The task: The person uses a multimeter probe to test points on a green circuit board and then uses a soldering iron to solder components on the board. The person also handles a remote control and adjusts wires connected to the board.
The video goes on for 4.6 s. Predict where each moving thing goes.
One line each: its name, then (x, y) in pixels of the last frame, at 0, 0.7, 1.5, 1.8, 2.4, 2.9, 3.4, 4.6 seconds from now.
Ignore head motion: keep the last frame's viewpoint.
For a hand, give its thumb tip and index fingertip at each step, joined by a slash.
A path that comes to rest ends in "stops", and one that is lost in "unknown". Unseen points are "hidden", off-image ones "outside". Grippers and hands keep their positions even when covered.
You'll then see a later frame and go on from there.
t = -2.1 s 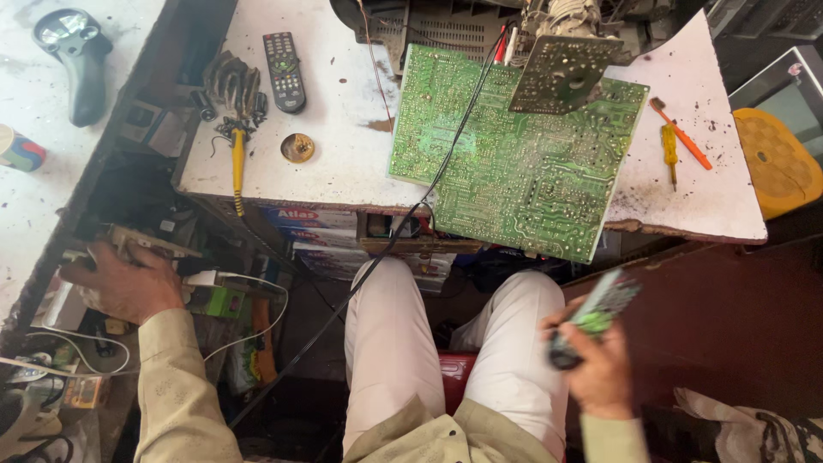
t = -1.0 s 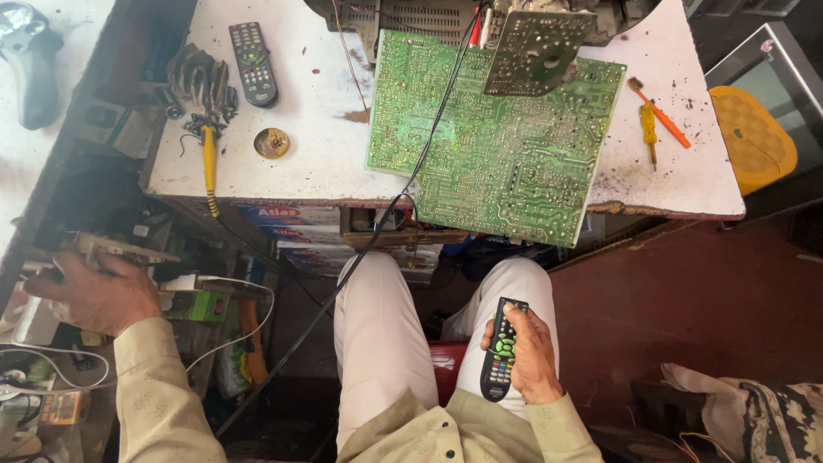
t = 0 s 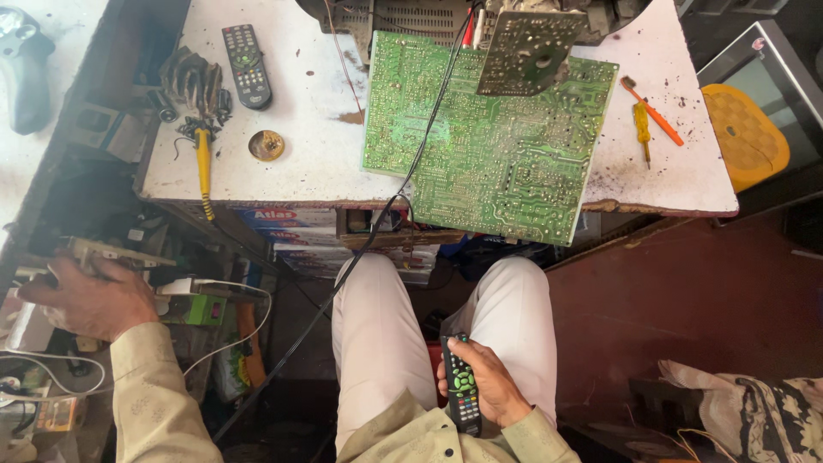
black remote control with green buttons: (462, 383) (505, 351) (486, 364) (484, 366) (485, 368) (480, 370) (481, 369) (465, 388)
left hand: (102, 274)/(77, 267) (101, 272)/(76, 265) (114, 276)/(75, 266) (101, 270)/(73, 263) (123, 276)/(150, 271) (115, 264)/(125, 263) (110, 266)/(117, 270) (116, 238)/(78, 232)
right hand: (454, 340)/(451, 354) (513, 308)/(499, 321) (493, 318)/(479, 333) (488, 319)/(476, 335) (488, 319)/(477, 335) (480, 321)/(472, 337) (485, 320)/(472, 336) (450, 359)/(452, 360)

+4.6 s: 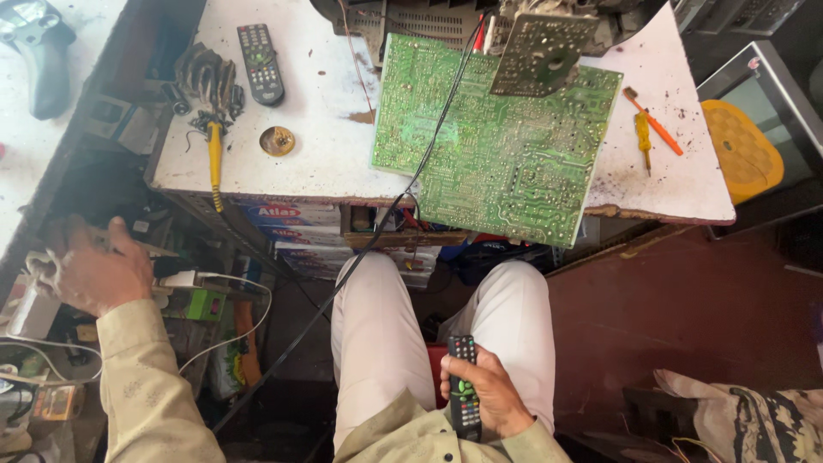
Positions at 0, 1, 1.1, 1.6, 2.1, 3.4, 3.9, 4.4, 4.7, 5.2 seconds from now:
black remote control with green buttons: (464, 387) (481, 371) (484, 369) (507, 352) (486, 366) (643, 295) (673, 194) (677, 183) stops
left hand: (118, 230)/(80, 222) (114, 236)/(77, 226) (114, 236)/(78, 226) (114, 235)/(79, 227) (113, 236)/(79, 226) (126, 238)/(91, 237) (189, 218)/(185, 215) (332, 161)/(336, 148) (373, 147)/(374, 136) (380, 135)/(389, 125)
right hand: (449, 358)/(451, 359) (493, 327)/(475, 339) (497, 325)/(478, 337) (522, 312)/(504, 323) (489, 329)/(478, 335) (618, 297)/(660, 291) (657, 211)/(683, 178) (683, 207)/(698, 201) (572, 285)/(569, 307) (430, 334)/(439, 358)

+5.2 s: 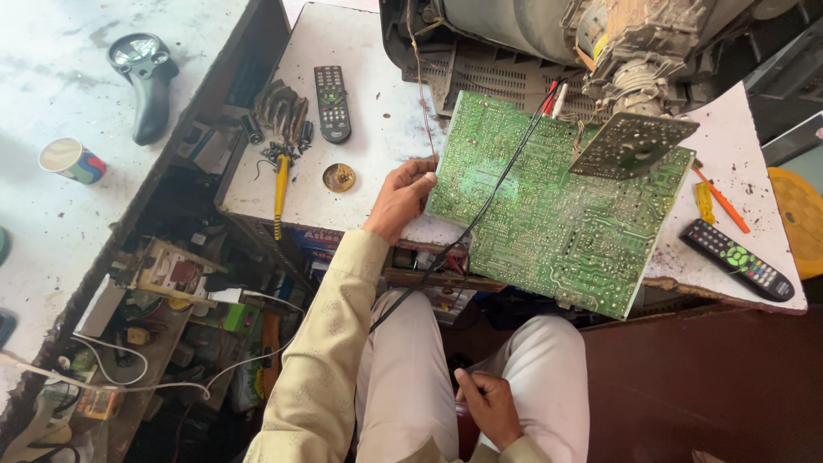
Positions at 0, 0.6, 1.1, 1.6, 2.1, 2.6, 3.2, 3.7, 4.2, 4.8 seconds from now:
black remote control with green buttons: (737, 260) (737, 260) (737, 260) (737, 260) (737, 260) (737, 260) (737, 260) (720, 258) (612, 378) (540, 371)
right hand: (458, 374)/(463, 400) (461, 372)/(461, 397) (459, 370)/(459, 396) (459, 370)/(459, 395) (459, 369)/(460, 396) (459, 368)/(460, 395) (516, 356)/(509, 370) (715, 286)/(756, 265) (578, 390)/(591, 364) (557, 371)/(538, 349)

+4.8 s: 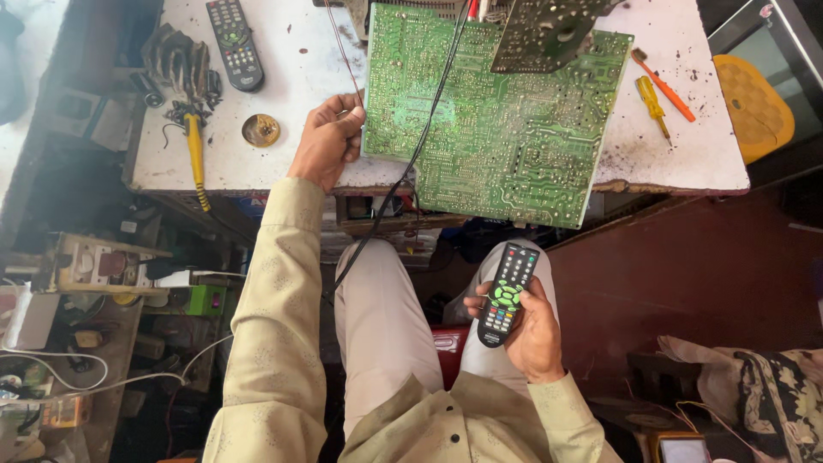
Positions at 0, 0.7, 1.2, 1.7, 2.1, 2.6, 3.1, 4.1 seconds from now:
black remote control with green buttons: (507, 295) (506, 340) (499, 336) (498, 329) (498, 329) (665, 240) (727, 154) (699, 145)
left hand: (362, 109)/(366, 108) (365, 107)/(366, 106) (362, 108)/(365, 107) (362, 110)/(365, 110) (362, 110)/(366, 110) (365, 111)/(367, 110) (366, 113)/(367, 111) (369, 133)/(368, 128)
right hand: (525, 292)/(504, 274) (525, 320)/(493, 334) (518, 317)/(485, 325) (516, 309)/(491, 315) (514, 310)/(490, 314) (637, 234)/(665, 227) (705, 164)/(730, 162) (411, 269)/(414, 264)

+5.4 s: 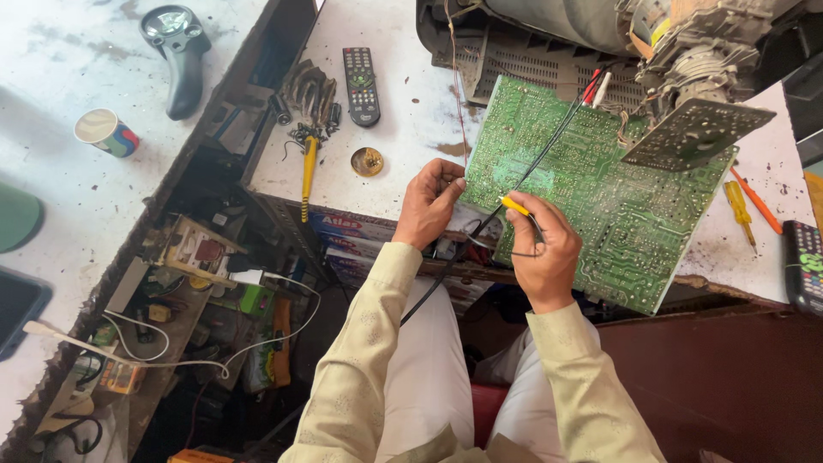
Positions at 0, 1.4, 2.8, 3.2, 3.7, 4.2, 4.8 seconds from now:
yellow plug on a black lead: (514, 206) (500, 201) (473, 334) hidden hidden hidden hidden
red plug on a black lead: (590, 87) (590, 87) (590, 87) (590, 96) (587, 89) (586, 69) (450, 195)
left hand: (463, 182)/(461, 179) (463, 184)/(461, 179) (481, 133)/(483, 125) (568, 96)/(577, 88) (595, 95)/(561, 88) (585, 77)/(575, 74) (448, 199)/(458, 185)
right hand: (513, 210)/(514, 193) (498, 203)/(499, 192) (474, 347)/(475, 325) (484, 366)/(484, 356) (492, 382)/(490, 371) (495, 381)/(492, 371) (519, 332)/(521, 322)

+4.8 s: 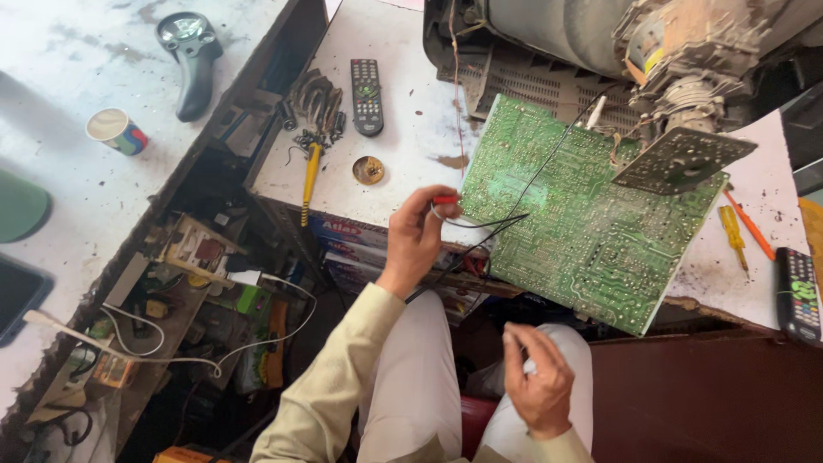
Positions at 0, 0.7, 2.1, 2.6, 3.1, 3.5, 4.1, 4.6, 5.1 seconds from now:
red plug on a black lead: (445, 199) (466, 210) (466, 208) (468, 207) (475, 210) (481, 212) (490, 216) (495, 204) (486, 210)
left hand: (443, 204)/(452, 191) (459, 212)/(462, 203) (461, 208)/(463, 200) (459, 212)/(465, 199) (464, 217)/(472, 201) (467, 223)/(475, 202) (480, 227)/(484, 210) (455, 196)/(451, 184) (452, 200)/(454, 192)
right hand: (508, 337)/(511, 327) (479, 361)/(479, 351) (477, 364)/(477, 355) (477, 364)/(477, 354) (493, 300)/(494, 288) (477, 226)/(487, 207) (487, 223)/(491, 204) (508, 210)/(509, 202) (498, 208)/(501, 204)

